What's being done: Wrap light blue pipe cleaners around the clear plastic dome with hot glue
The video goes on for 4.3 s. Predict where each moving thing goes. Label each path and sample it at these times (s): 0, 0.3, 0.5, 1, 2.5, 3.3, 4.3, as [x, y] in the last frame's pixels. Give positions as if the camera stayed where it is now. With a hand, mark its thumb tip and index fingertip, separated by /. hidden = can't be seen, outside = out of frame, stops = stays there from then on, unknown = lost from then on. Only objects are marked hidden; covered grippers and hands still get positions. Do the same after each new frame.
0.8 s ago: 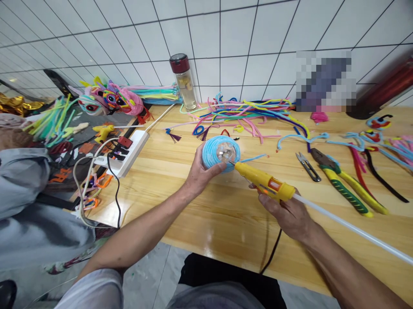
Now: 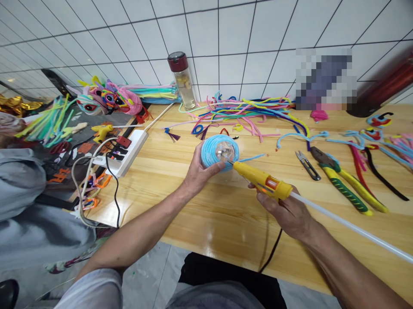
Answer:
right hand: [255, 191]/[250, 192] [255, 192]/[256, 200] [256, 191]/[252, 195] [255, 191]/[255, 199] [257, 191]/[256, 200] [257, 191]/[260, 203] [258, 191]/[257, 201]

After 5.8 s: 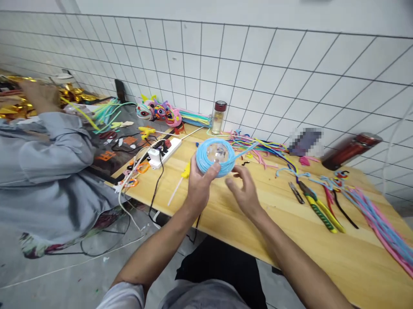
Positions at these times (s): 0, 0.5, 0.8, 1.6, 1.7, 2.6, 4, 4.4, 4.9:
clear plastic dome wrapped in light blue pipe cleaners: [216, 157] [264, 179] [265, 180] [261, 181] [261, 181] [262, 183] [262, 183] [258, 181] [264, 188]
left hand: [218, 162]/[206, 149] [273, 189]/[249, 169] [273, 190]/[251, 171] [267, 189]/[247, 172] [267, 189]/[247, 172] [266, 190]/[247, 173] [272, 194]/[248, 174] [274, 194]/[242, 169] [283, 211]/[246, 173]
right hand: [224, 177]/[225, 167] [276, 188]/[283, 175] [276, 187]/[282, 175] [275, 187]/[276, 177] [273, 187]/[276, 176] [272, 190]/[277, 180] [274, 190]/[277, 181] [275, 185]/[271, 177] [281, 196]/[278, 184]

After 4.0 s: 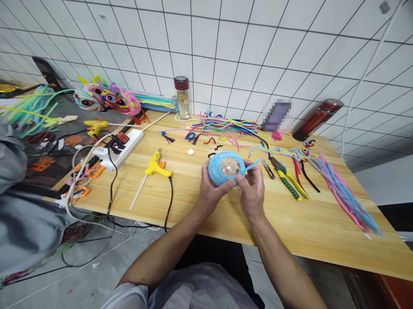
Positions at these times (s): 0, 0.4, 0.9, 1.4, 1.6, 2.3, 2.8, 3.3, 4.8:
clear plastic dome wrapped in light blue pipe cleaners: [226, 168] [223, 167] [226, 175] [224, 197] [227, 193] [228, 182] [230, 182] [229, 182] [228, 185]
left hand: [235, 180]/[215, 160] [239, 179]/[207, 156] [245, 196]/[204, 162] [236, 220]/[207, 180] [232, 211]/[214, 177] [234, 191]/[219, 171] [233, 189]/[219, 171] [233, 191]/[218, 170] [231, 192]/[219, 172]
right hand: [237, 175]/[242, 163] [239, 169]/[238, 160] [242, 181]/[242, 167] [254, 203]/[248, 187] [253, 194]/[248, 181] [243, 183]/[242, 174] [247, 184]/[253, 178] [242, 184]/[245, 178] [240, 187]/[241, 186]

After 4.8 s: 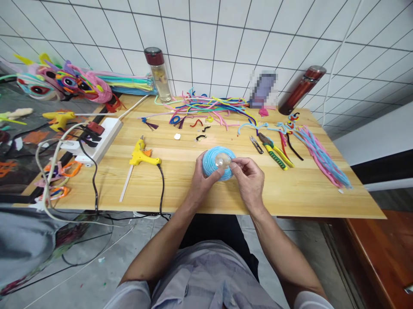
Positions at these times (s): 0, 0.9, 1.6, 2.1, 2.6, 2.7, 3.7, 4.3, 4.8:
left hand: [222, 169]/[209, 153] [221, 170]/[209, 152] [219, 169]/[204, 152] [225, 172]/[205, 153] [221, 168]/[202, 153] stops
right hand: [230, 163]/[232, 163] [230, 163]/[231, 164] [229, 167]/[232, 164] [232, 169]/[231, 165] [229, 170]/[228, 163] [227, 172]/[226, 162] [222, 176]/[220, 165] stops

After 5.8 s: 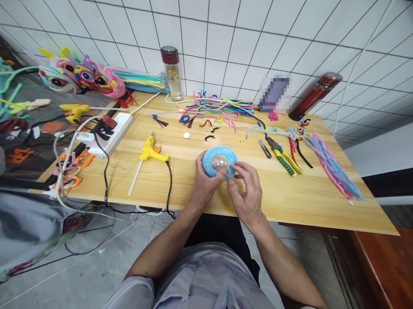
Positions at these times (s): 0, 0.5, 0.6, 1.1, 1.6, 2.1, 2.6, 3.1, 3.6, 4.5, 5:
clear plastic dome wrapped in light blue pipe cleaners: [219, 162] [167, 164] [133, 168] [99, 172] [135, 137] [200, 130] [202, 139] [204, 142] stops
yellow hot glue gun: [149, 151] [149, 151] [150, 150] [153, 144] [227, 139] [245, 145] [239, 153] [237, 154] stops
left hand: [226, 170]/[209, 153] [170, 173]/[151, 155] [135, 177]/[116, 161] [95, 185]/[83, 165] [136, 148]/[117, 124] [205, 135]/[189, 118] [206, 143]/[193, 129] [208, 146]/[196, 130] stops
right hand: [231, 179]/[231, 166] [211, 166]/[203, 163] [193, 160]/[189, 159] [157, 157]/[160, 149] [220, 156]/[220, 146] [238, 155]/[236, 159] [235, 162]/[227, 162] [234, 161]/[225, 164] [233, 162]/[227, 165] [232, 161]/[231, 169] [232, 161]/[231, 169]

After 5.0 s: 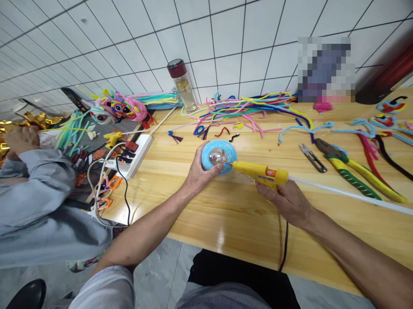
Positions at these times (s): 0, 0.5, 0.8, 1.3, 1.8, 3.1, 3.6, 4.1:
clear plastic dome wrapped in light blue pipe cleaners: [219, 157] [219, 157] [219, 157] [219, 157] [214, 151] [259, 153] [260, 168] [259, 166]
yellow hot glue gun: [261, 173] [262, 174] [262, 173] [261, 173] [285, 163] [162, 170] stops
left hand: [223, 165]/[210, 144] [223, 165]/[210, 143] [223, 164]/[210, 143] [223, 164]/[210, 143] [214, 156]/[204, 139] [263, 156]/[250, 141] [264, 172]/[250, 153] [262, 172]/[248, 153]
right hand: [256, 185]/[257, 191] [256, 185]/[259, 191] [256, 185]/[261, 194] [256, 186]/[259, 193] [270, 179]/[263, 176] [374, 199]/[347, 194] outside outside

